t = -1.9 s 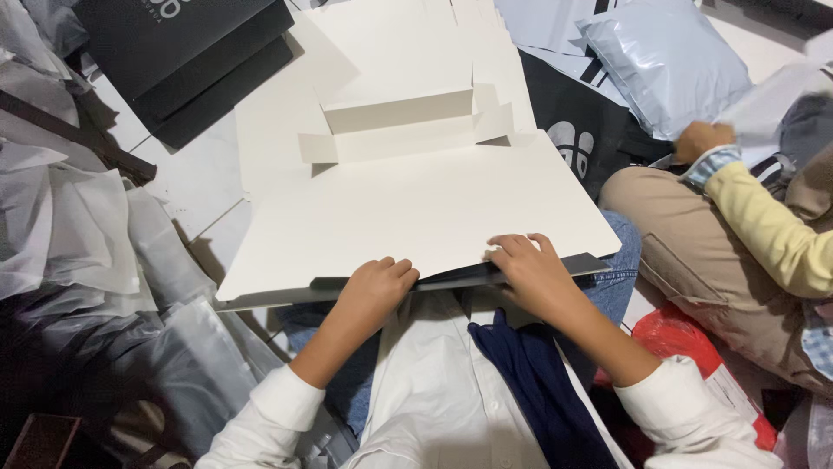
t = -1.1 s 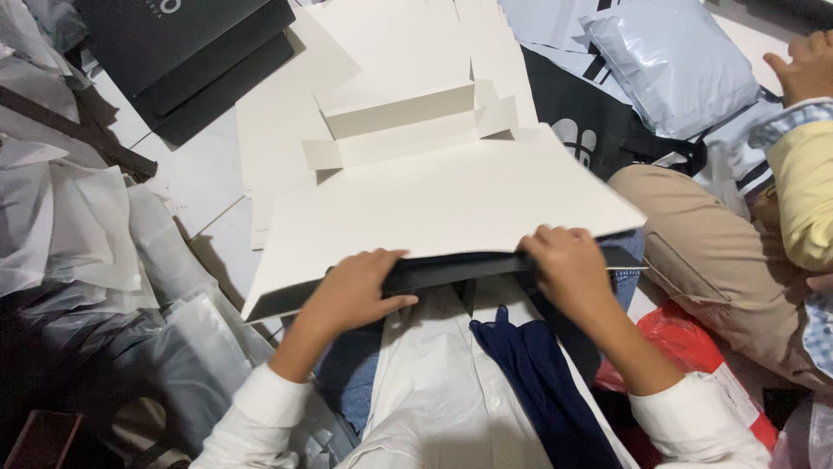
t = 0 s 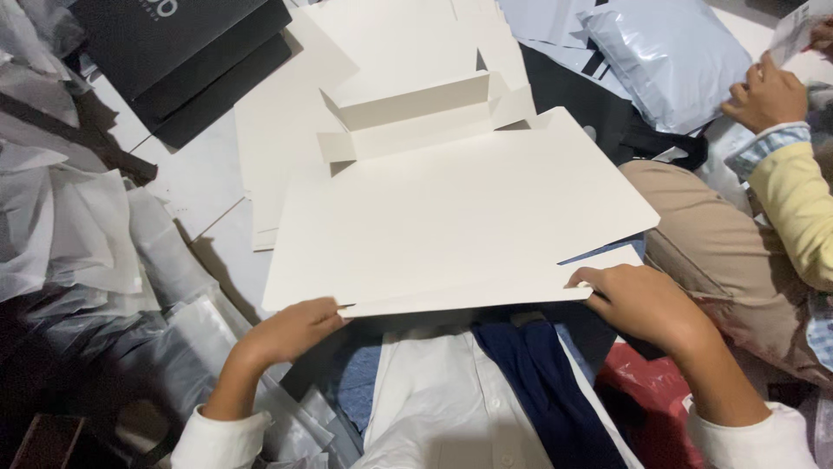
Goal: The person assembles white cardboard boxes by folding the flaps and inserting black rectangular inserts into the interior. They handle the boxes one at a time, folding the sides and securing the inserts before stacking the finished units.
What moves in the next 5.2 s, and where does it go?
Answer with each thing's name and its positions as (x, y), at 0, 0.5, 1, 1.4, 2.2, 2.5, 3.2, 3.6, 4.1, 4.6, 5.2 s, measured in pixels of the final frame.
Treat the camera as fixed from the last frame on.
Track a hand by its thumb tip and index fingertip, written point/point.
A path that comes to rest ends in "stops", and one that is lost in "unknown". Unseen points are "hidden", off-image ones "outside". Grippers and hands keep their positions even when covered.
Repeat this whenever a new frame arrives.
white and black cardboard box blank: (445, 215) (438, 200) (446, 209) (441, 220) (446, 238) (453, 245) (448, 235) (447, 238) (451, 260) (448, 264) (414, 119)
left hand: (344, 318)/(339, 320) (279, 277)/(313, 253) (295, 284)/(313, 275) (275, 278)/(297, 275) (266, 255)/(231, 243) (279, 268)/(270, 252) (299, 293)/(297, 279) (308, 302)/(298, 280) (277, 359)/(303, 336) (274, 278)/(261, 297) (259, 151)/(254, 133)
right hand: (591, 299)/(579, 288) (629, 258)/(605, 238) (616, 241)/(613, 239) (626, 251)/(630, 251) (703, 290)/(727, 290) (708, 296)/(726, 290) (616, 259)/(683, 215) (631, 263)/(636, 250) (641, 315)/(630, 297) (629, 200)/(637, 202) (581, 80)/(587, 48)

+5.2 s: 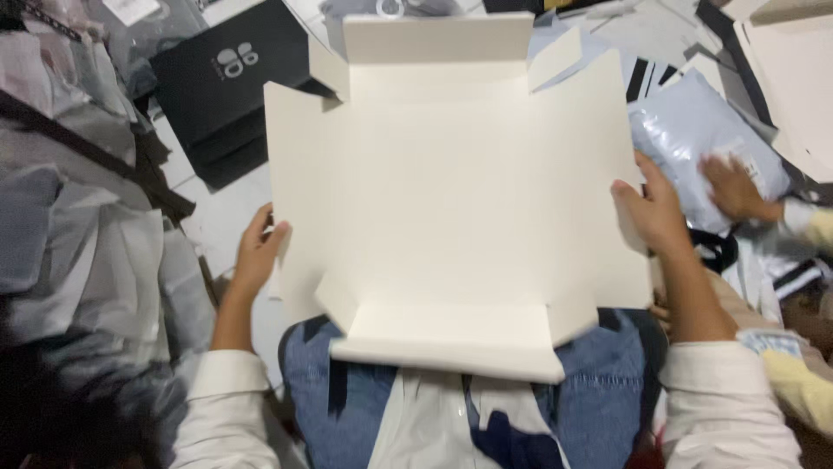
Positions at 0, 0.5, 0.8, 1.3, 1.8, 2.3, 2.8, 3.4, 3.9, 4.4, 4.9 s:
white and black cardboard box blank: (442, 206) (437, 192) (438, 191) (432, 201) (433, 208) (431, 201) (432, 198) (431, 197) (431, 199) (436, 204) (452, 119)
left hand: (287, 222)/(285, 202) (352, 202)/(359, 181) (395, 200)/(385, 170) (407, 200)/(398, 171) (409, 206)/(400, 178) (407, 198)/(396, 171) (406, 162)/(397, 134) (412, 273)/(438, 259) (413, 251)/(425, 228) (379, 182)/(383, 199) (341, 85)/(329, 90)
right hand: (616, 186)/(625, 154) (529, 167)/(522, 159) (492, 186)/(499, 159) (458, 207)/(469, 174) (460, 169)/(474, 140) (472, 276)/(448, 263) (473, 274)/(448, 270) (473, 278)/(448, 271) (477, 275)/(450, 269) (463, 255)/(455, 228) (555, 170)/(559, 147)

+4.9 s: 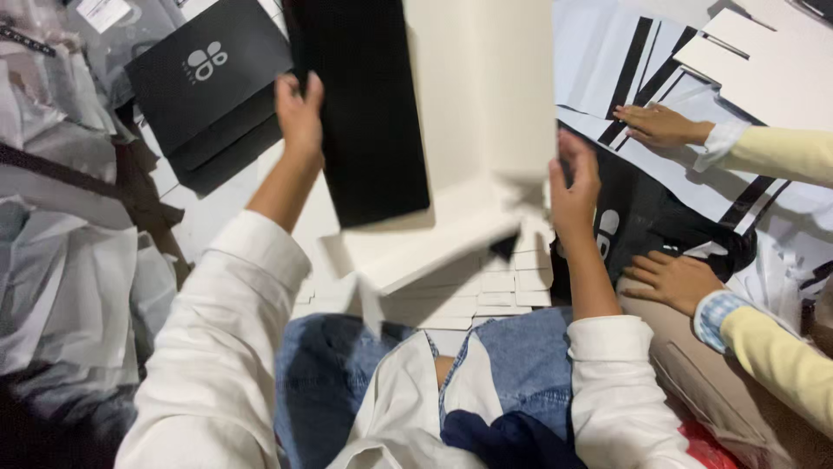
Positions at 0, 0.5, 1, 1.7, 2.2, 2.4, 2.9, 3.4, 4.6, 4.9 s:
white and black cardboard box blank: (436, 111) (362, 153) (426, 268) (427, 295) (423, 297) (423, 298) (421, 300) (418, 312) (422, 298) (423, 294)
left hand: (315, 77)/(305, 81) (353, 210)/(336, 234) (425, 341)/(403, 328) (472, 403)/(470, 386) (425, 390)/(426, 304) (426, 388)/(424, 332) (413, 405)/(426, 378) (358, 408)/(368, 376) (380, 401)/(392, 366) (394, 401)/(408, 367)
right hand: (550, 166)/(555, 141) (490, 285)/(486, 232) (475, 372)/(415, 290) (467, 382)/(422, 290) (462, 387)/(434, 310) (461, 389)/(441, 333) (483, 402)/(460, 374) (521, 398)/(497, 373) (495, 413)/(482, 377) (489, 409)/(468, 376)

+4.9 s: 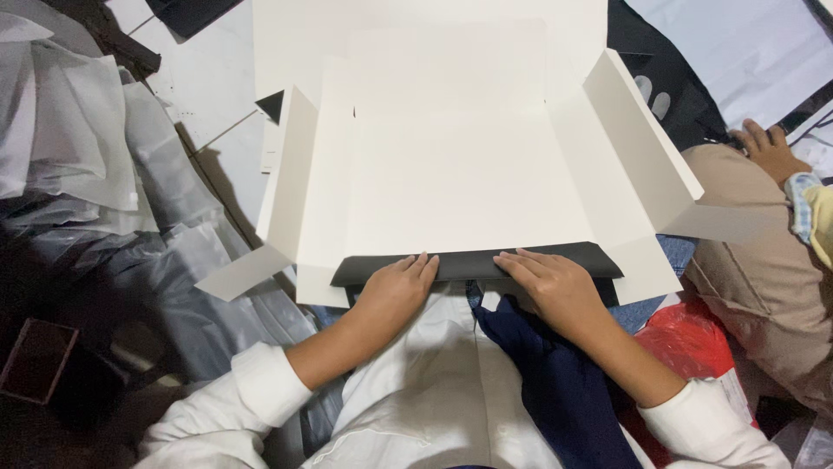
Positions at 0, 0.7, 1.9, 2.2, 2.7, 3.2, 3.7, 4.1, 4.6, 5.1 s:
left hand: (417, 285)/(431, 253) (446, 288)/(455, 240) (450, 266)/(456, 256) (432, 274)/(437, 250) (404, 261)/(409, 242) (404, 253)/(408, 247) (377, 254)/(379, 252) (361, 257)/(362, 248) (453, 279)/(450, 245) (457, 271)/(460, 263)
right hand: (516, 289)/(500, 257) (479, 286)/(474, 255) (490, 275)/(480, 255) (493, 270)/(482, 256) (495, 270)/(483, 255) (497, 272)/(484, 255) (496, 275)/(485, 257) (496, 273)/(485, 256) (495, 273)/(484, 253) (512, 272)/(500, 260)

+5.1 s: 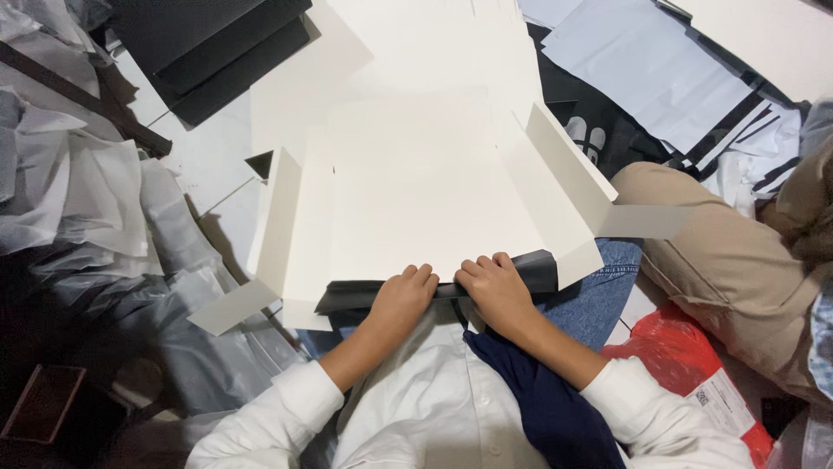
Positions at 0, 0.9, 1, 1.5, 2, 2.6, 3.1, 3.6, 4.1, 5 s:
white and black cardboard box blank: (423, 208) (421, 220) (419, 217) (418, 218) (422, 219) (417, 220) (429, 284) (435, 278) (422, 186) (431, 115)
left hand: (426, 296)/(428, 289) (417, 295)/(423, 284) (416, 295)/(422, 284) (417, 292)/(420, 283) (415, 291)/(419, 283) (410, 298)/(423, 282) (429, 414)/(449, 400) (448, 409)/(449, 402) (378, 321)/(403, 287) (396, 254)/(393, 200)
right hand: (475, 291)/(463, 281) (512, 277)/(497, 264) (510, 276)/(501, 268) (519, 276)/(512, 269) (521, 281)/(517, 276) (512, 293)/(508, 277) (473, 188)/(471, 158) (445, 164)/(457, 140) (476, 99)/(457, 76) (450, 197)/(437, 201)

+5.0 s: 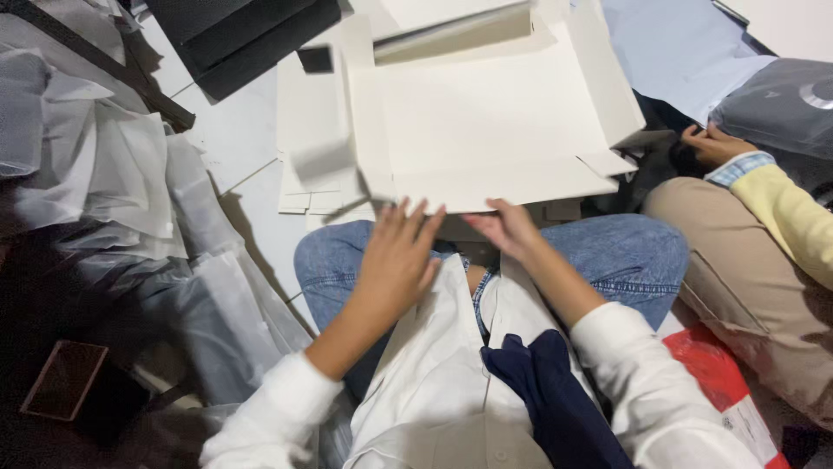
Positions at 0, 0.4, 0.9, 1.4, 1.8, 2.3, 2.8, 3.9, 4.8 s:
white and black cardboard box blank: (482, 111) (458, 130) (455, 130) (475, 140) (474, 247) (462, 225) (462, 223) (462, 244) (455, 227)
left hand: (436, 260)/(439, 203) (433, 208)/(442, 205) (443, 226)/(451, 212) (420, 187)/(422, 178) (456, 321)/(482, 235) (442, 342)/(474, 245) (440, 337)/(460, 259) (414, 337)/(435, 295) (398, 294)/(398, 241)
right hand: (488, 198)/(474, 201) (466, 239)/(461, 207) (496, 225)/(482, 207) (543, 185)/(547, 180) (540, 245)/(527, 203) (507, 258)/(491, 222) (493, 331)/(477, 262) (525, 345)/(491, 289) (589, 288)/(559, 262)

